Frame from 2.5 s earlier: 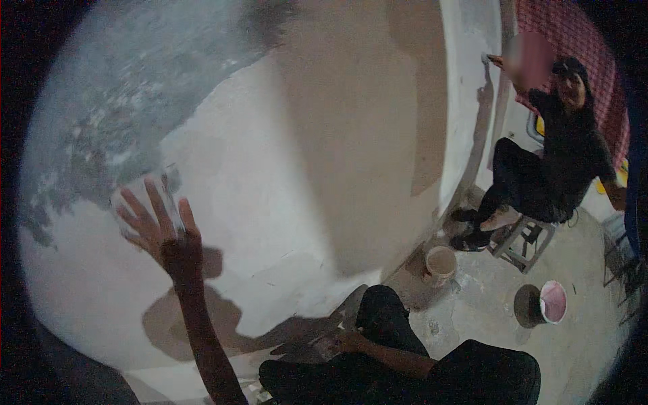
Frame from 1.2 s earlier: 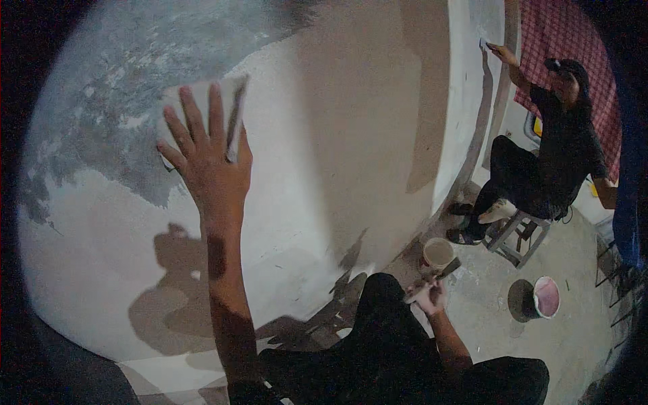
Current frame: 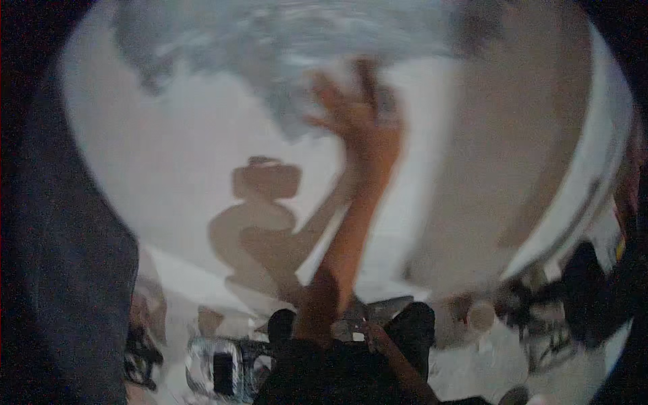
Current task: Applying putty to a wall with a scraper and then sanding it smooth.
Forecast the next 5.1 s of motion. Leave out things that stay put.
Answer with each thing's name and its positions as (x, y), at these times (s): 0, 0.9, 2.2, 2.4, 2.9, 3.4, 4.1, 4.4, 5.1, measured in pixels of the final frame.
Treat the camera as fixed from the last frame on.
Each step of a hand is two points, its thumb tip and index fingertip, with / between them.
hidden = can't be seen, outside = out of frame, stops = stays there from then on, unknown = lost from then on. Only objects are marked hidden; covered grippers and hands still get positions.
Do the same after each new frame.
folded sandpaper sheet: (354, 91) (382, 124) (353, 75) (439, 112) (432, 110) (421, 109) (460, 121) (424, 80) (344, 313)
metal putty scraper: (366, 326) (359, 323) (365, 319) (360, 320) (362, 322) (368, 309) (373, 325) (372, 323) (439, 240)
left hand: (395, 100)/(360, 64) (392, 156)/(389, 102) (387, 91)/(372, 47) (427, 137)/(443, 88) (428, 144)/(449, 100) (429, 136)/(442, 96) (435, 149)/(456, 108) (409, 117)/(415, 66) (356, 314)/(345, 303)
right hand: (369, 329)/(360, 323) (361, 330)/(352, 321) (370, 316)/(370, 315) (370, 301)/(371, 299) (368, 300)/(371, 296) (377, 321)/(377, 309) (364, 332)/(368, 320) (358, 328)/(358, 321) (450, 266)/(452, 247)

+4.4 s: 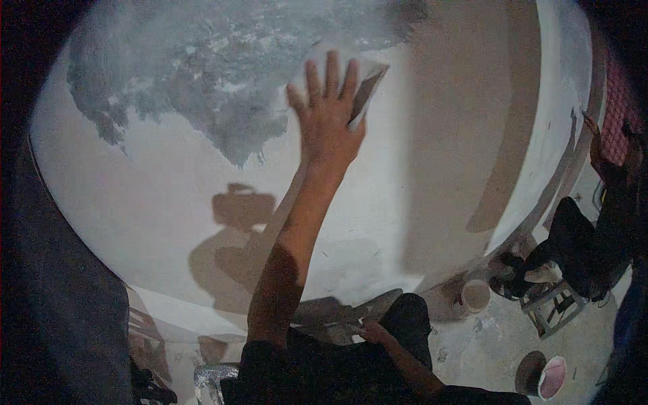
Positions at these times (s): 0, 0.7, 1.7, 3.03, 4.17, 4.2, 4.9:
folded sandpaper sheet: (342, 86) (325, 324) (330, 323) stops
metal putty scraper: (356, 328) (395, 235) (374, 17) (347, 26) (321, 40) (313, 49) (337, 47)
left hand: (335, 125)/(329, 74) (337, 323)/(324, 314) (345, 323)/(336, 317) (344, 321)/(338, 317) (342, 320)/(339, 317) (343, 319)/(340, 317) (340, 333)/(338, 332)
right hand: (344, 336)/(342, 329) (412, 258)/(409, 239) (371, 25)/outside (350, 54)/(359, 18) (303, 38)/(311, 8) (303, 44)/(312, 12) (335, 57)/(341, 27)

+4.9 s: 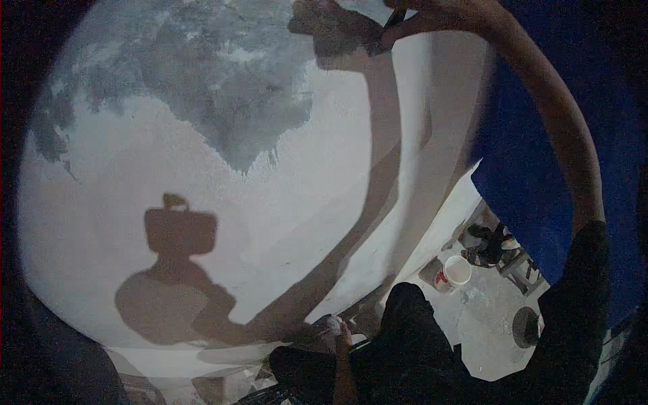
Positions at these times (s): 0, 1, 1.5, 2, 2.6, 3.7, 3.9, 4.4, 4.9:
metal putty scraper: (392, 24) (390, 26) (382, 6) (390, 14) (393, 8) (398, 13) (390, 24) (397, 27) (412, 3)
left hand: (347, 333)/(343, 332) (340, 343)/(337, 343) (345, 334)/(341, 333) (342, 321)/(339, 320) (345, 314)/(342, 314) (345, 325)/(341, 324) (346, 322)/(343, 322) stops
right hand: (387, 35)/(402, 6) (381, 42)/(391, 11) (400, 18)/outside outside outside (392, 18)/outside (390, 24)/outside (380, 21)/outside (388, 19)/outside

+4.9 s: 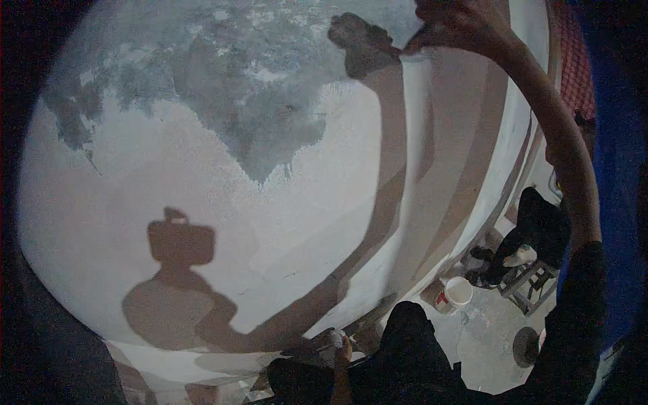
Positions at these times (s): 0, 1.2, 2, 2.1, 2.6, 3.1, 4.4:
metal putty scraper: (417, 35) (412, 39) (401, 48) (398, 46) (403, 43) (408, 44) (387, 36)
left hand: (342, 337)/(339, 342) (349, 339)/(340, 327) (340, 343)/(335, 340) (339, 346)/(335, 344) (342, 353)/(333, 349) (344, 352)/(336, 344) (353, 347)/(345, 335)
right hand: (396, 50)/(424, 24) (400, 70)/(416, 43) (396, 65)/(412, 40) (392, 60)/(408, 34) (395, 69)/(412, 36) (402, 63)/(414, 37) (386, 57)/(391, 30)

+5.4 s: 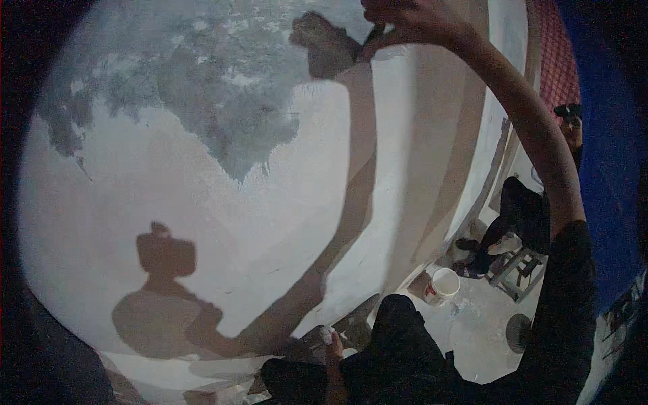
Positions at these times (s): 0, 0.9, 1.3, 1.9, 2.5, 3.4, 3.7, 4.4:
folded sandpaper sheet: (327, 335) (319, 336) (332, 335) (322, 337) (327, 341) (293, 114) (350, 105) (359, 91)
metal putty scraper: (374, 35) (367, 28) (385, 35) (375, 40) (387, 220) (355, 335) (351, 338) (356, 342)
left hand: (342, 342)/(333, 330) (338, 335)/(336, 338) (326, 340)/(340, 331) (324, 340)/(337, 330) (333, 340)/(320, 338) (338, 109)/(327, 68) (371, 110)/(371, 75) (383, 106)/(386, 72)
right hand: (372, 50)/(387, 22) (382, 47)/(398, 19) (381, 48)/(399, 20) (384, 56)/(397, 26) (390, 226)/(398, 222) (358, 345)/(350, 342) (355, 344)/(348, 342) (360, 343)/(353, 339)

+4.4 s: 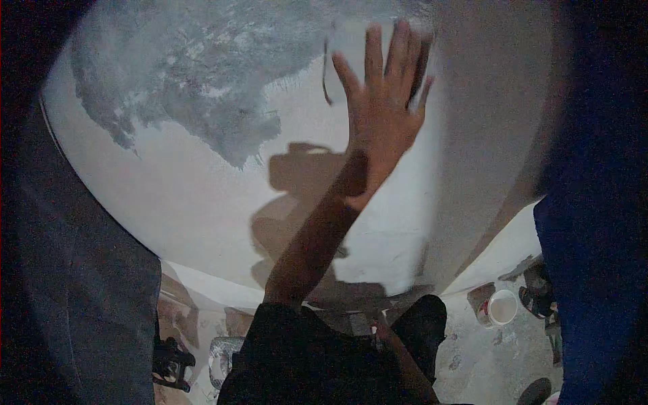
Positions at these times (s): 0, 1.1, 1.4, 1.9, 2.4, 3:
folded sandpaper sheet: (377, 66) (324, 198) (339, 300) (361, 311) (373, 312) (364, 310)
metal putty scraper: (378, 326) (385, 321) (404, 312) (410, 219) (356, 143) (329, 127)
left hand: (419, 84)/(410, 38) (353, 206)/(345, 179) (354, 300)/(346, 284) (370, 313)/(359, 302) (383, 317)/(378, 307) (371, 316)/(362, 307)
right hand: (378, 329)/(379, 322) (385, 319)/(384, 308) (409, 321)/(411, 316) (403, 219)/(408, 206) (357, 174)/(371, 169) (337, 153)/(353, 156)

